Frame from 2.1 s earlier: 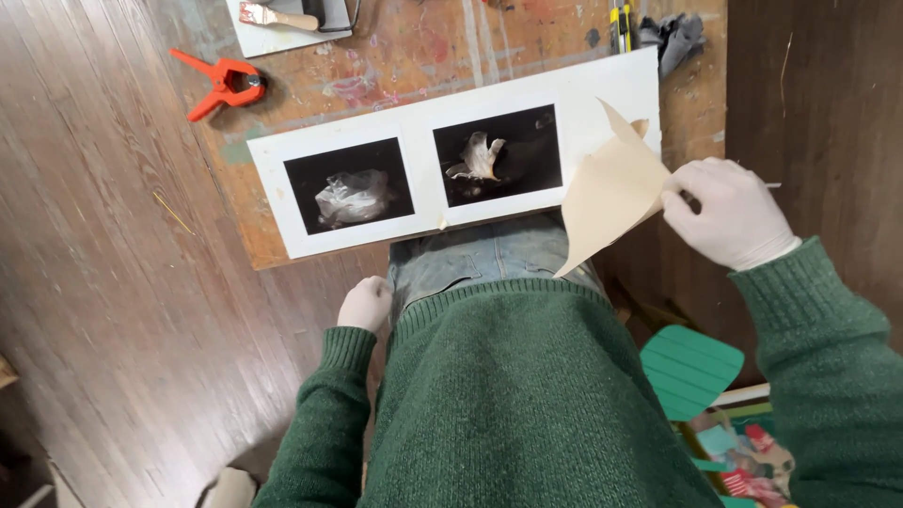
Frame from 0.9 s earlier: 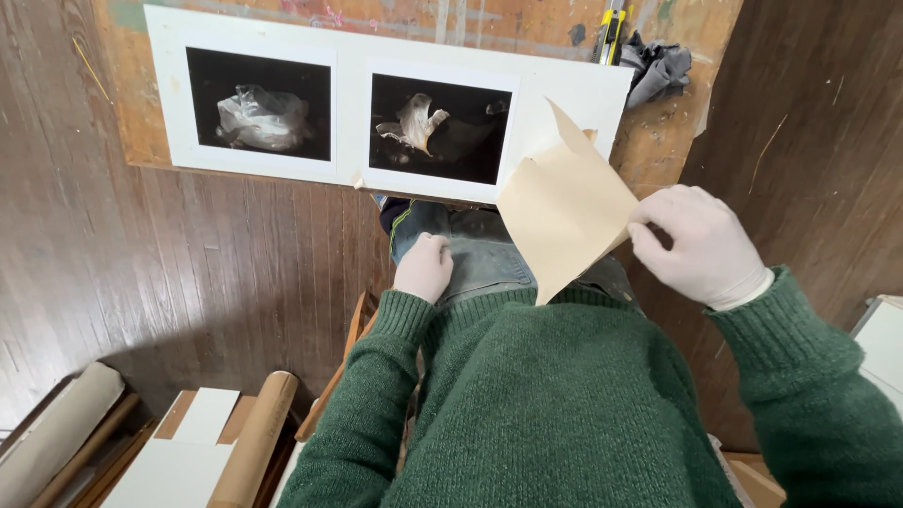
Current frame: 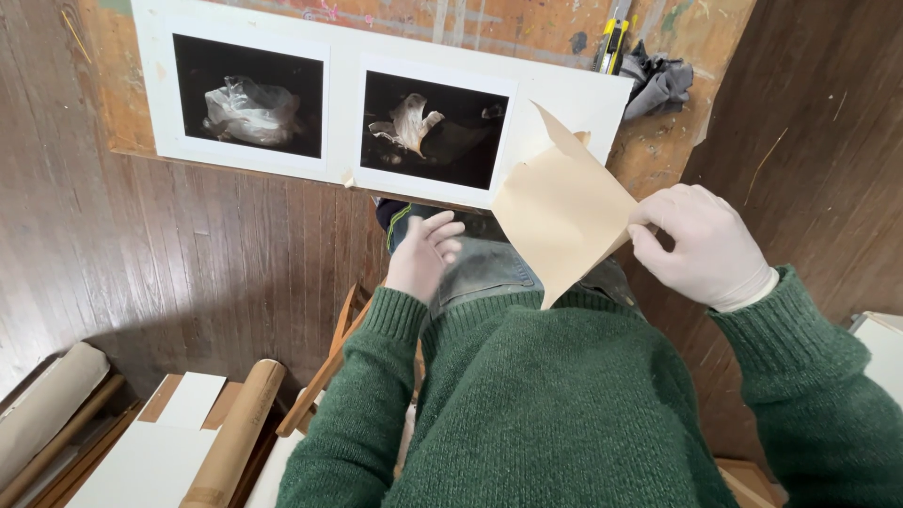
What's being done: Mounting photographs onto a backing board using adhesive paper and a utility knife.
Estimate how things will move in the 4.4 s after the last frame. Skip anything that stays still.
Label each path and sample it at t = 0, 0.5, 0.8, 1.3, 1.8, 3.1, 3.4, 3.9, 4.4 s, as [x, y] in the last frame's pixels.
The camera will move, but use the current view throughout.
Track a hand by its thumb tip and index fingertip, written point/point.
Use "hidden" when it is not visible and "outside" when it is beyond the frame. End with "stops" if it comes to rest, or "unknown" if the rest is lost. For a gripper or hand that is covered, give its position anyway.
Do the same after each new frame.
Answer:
beige adhesive backing paper sheet: [562, 209] [564, 213] [565, 215] [564, 215] [562, 216] [586, 221] [724, 196] [683, 271] [329, 325]
left hand: [427, 223]/[453, 222] [383, 219]/[448, 210] [416, 221]/[452, 228] [493, 264]/[467, 274] [493, 262]/[473, 271] [491, 265]/[479, 264] [493, 258]/[483, 262] [588, 294]/[586, 243] [306, 365]/[300, 357]
right hand: [637, 231]/[638, 228] [640, 232]/[642, 228] [640, 233]/[642, 230] [641, 236]/[641, 232] [641, 239]/[641, 233] [669, 255]/[664, 247] [797, 269]/[785, 263] [749, 307]/[748, 307] [671, 259]/[658, 239]

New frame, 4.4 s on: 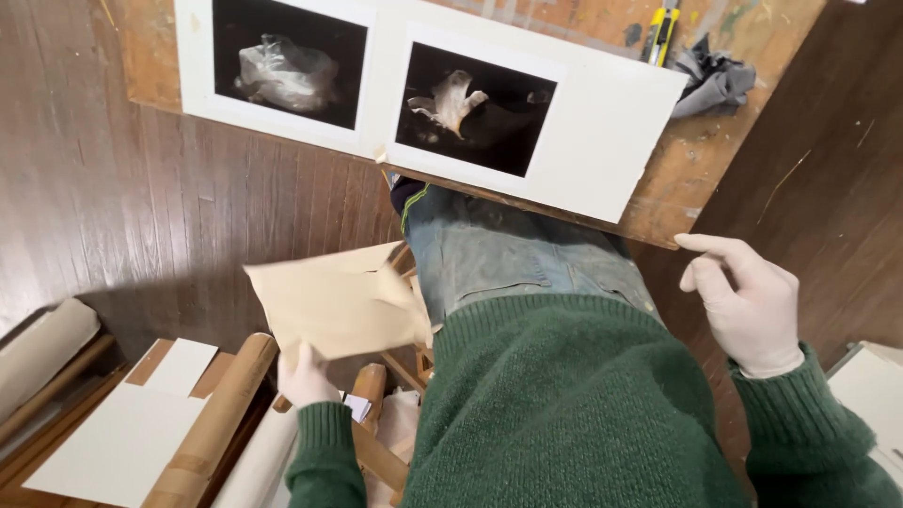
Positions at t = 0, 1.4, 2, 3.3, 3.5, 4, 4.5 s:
beige adhesive backing paper sheet: [339, 301] [401, 319] outside stops
white board with two dark photographs: [419, 93] [419, 93] [414, 54] [447, 57] [458, 29] [547, 7] outside
left hand: [308, 342]/[302, 333] [353, 339]/[348, 336] [217, 112]/[194, 93] [184, 25]/[206, 35] outside outside outside
right hand: [702, 258]/[689, 237] [622, 207]/[612, 193] [685, 144]/[682, 152] [700, 98]/[665, 113] [739, 70]/[698, 90] [901, 97]/[824, 100] outside/[890, 139]

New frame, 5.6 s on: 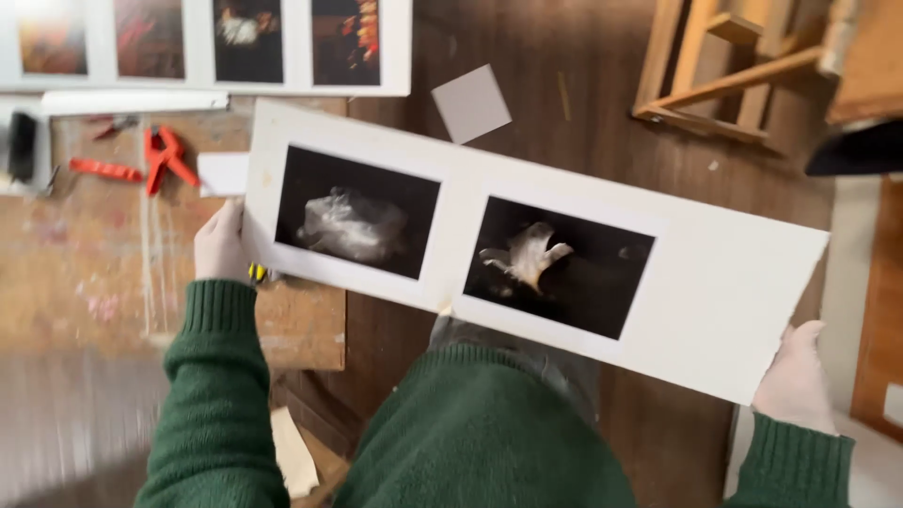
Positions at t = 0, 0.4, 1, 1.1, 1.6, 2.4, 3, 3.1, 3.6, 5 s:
white board with two dark photographs: [508, 247] [526, 170] [515, 53] [520, 17] outside outside outside [142, 39] stops
left hand: [231, 201]/[252, 200] [248, 160]/[261, 161] [291, 316]/[280, 306] [370, 317]/[357, 311] [586, 310]/[567, 311] [632, 286]/[612, 286] [635, 270]/[614, 269] [632, 259]/[612, 259] [623, 217]/[606, 217] outside
right hand: [817, 312]/[746, 295] [853, 148]/[809, 157] [753, 38]/[771, 16] [751, 22]/outside outside outside outside outside outside outside

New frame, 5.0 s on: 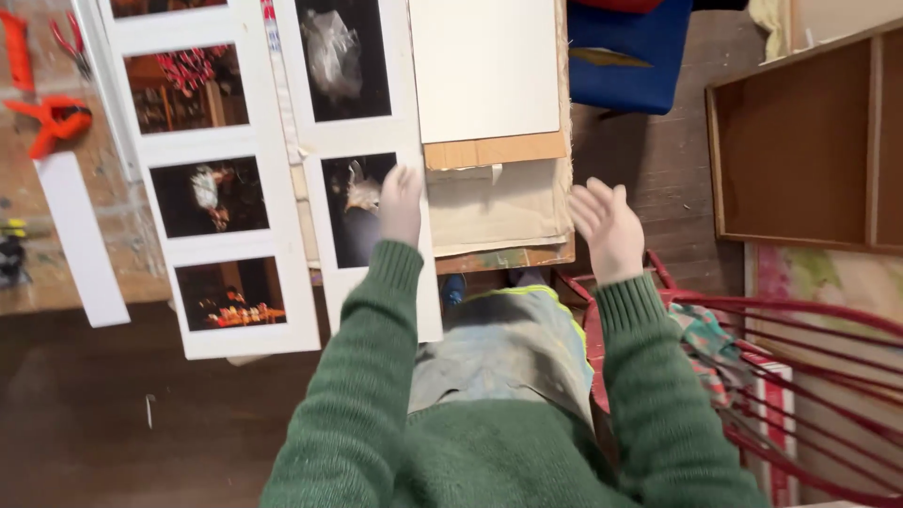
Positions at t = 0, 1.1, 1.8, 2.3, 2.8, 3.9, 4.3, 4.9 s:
blank glossy white board: [487, 63] [490, 33] [505, 57] [468, 136] [217, 332] outside outside outside
left hand: [415, 182]/[405, 172] [399, 138]/[401, 139] [420, 180]/[426, 153] [404, 244]/[407, 219] [175, 453]/[178, 404] outside outside outside
right hand: [623, 192]/[589, 186] [585, 122]/[571, 118] [664, 172]/[579, 119] [585, 239]/[543, 171] [351, 363]/[316, 292] [34, 334]/[14, 319] [57, 322]/[51, 291] [9, 179]/[3, 162]

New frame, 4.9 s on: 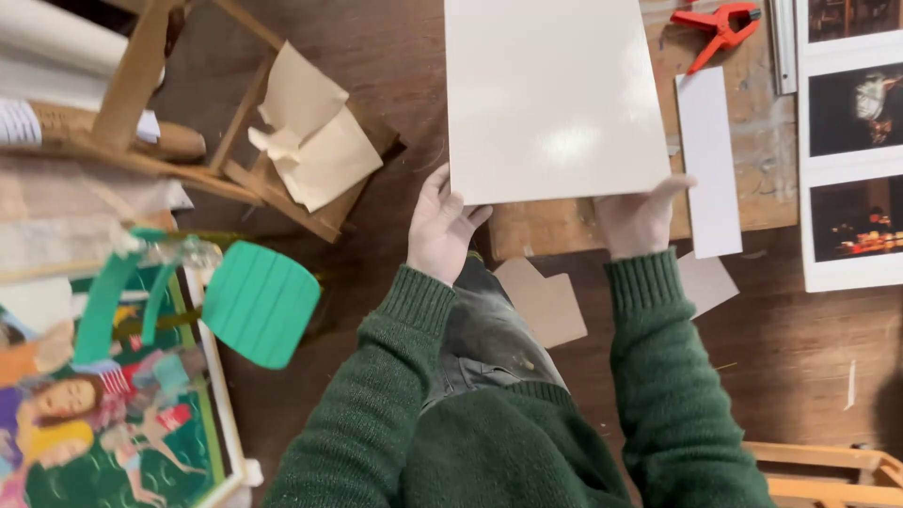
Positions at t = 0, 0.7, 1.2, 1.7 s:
blank glossy white board: [553, 82] outside outside outside
left hand: [458, 190]/[459, 166] [476, 61]/[457, 29] [358, 32]/[335, 4] outside
right hand: [692, 183]/[625, 138] [648, 15]/[585, 2] outside [621, 18]/[591, 15]

